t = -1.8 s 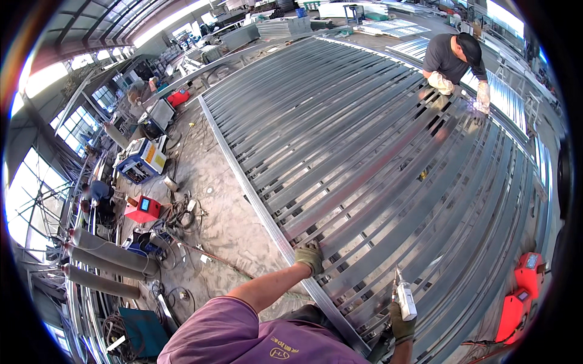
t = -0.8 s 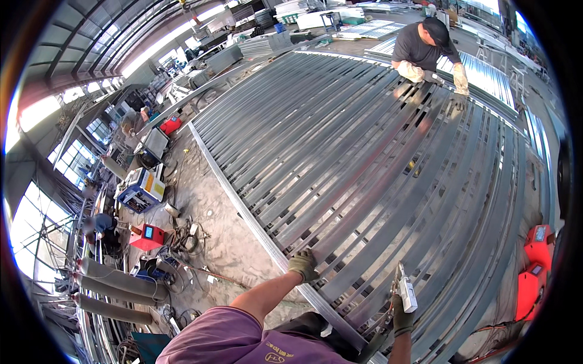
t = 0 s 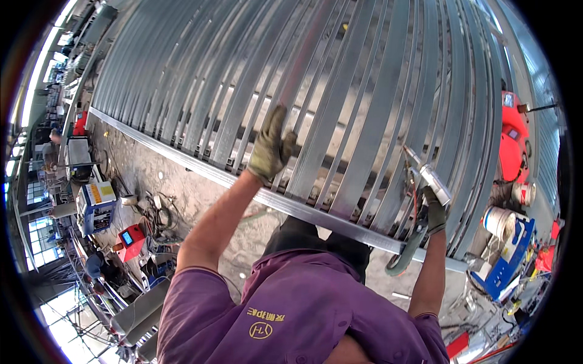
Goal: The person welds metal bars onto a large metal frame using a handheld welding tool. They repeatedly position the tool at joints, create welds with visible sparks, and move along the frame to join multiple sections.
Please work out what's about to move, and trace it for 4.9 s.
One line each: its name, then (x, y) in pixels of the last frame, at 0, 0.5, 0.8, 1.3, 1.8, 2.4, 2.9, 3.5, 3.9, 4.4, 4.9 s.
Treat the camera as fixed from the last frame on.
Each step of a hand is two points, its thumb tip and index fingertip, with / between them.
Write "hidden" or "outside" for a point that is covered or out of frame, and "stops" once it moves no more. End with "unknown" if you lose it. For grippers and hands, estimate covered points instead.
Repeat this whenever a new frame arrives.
silver handheld welding gun: (433, 182) (436, 192) (435, 190) (367, 184) (335, 183) (331, 187) (330, 190) (330, 189) (332, 190) stops
left hand: (293, 136)/(283, 108) (338, 148)/(336, 119) (310, 145)/(305, 107) (311, 149)/(312, 115) (310, 153)/(314, 118) unknown
right hand: (425, 189)/(427, 182) (427, 198)/(426, 194) (423, 198)/(422, 195) (367, 207)/(368, 197) (338, 203)/(332, 192) (333, 205)/(327, 194) (332, 207)/(327, 196) (334, 207)/(330, 197) (334, 208)/(330, 198) stops

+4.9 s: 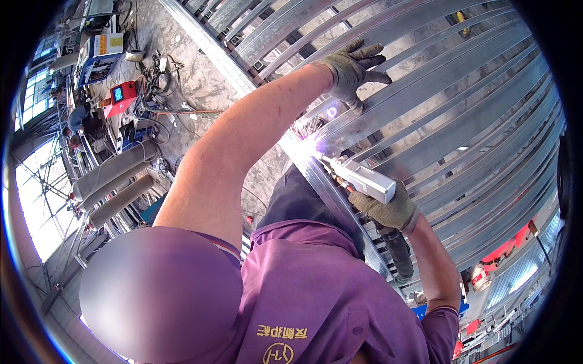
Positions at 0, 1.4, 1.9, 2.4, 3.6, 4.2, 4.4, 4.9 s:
silver handheld welding gun: (363, 179) (366, 184) (367, 186) (368, 188) (389, 198) (365, 195) (353, 181) (353, 158)
left hand: (359, 110)/(389, 80) (359, 111)/(387, 79) (359, 109)/(386, 77) (359, 109)/(386, 78) (359, 107)/(387, 62) stops
right hand: (352, 201)/(354, 183) (356, 207)/(357, 187) (357, 209)/(358, 189) (359, 209)/(359, 192) (373, 220)/(376, 201) (348, 213)/(354, 195) (335, 201)/(341, 180) (339, 179)/(344, 160)

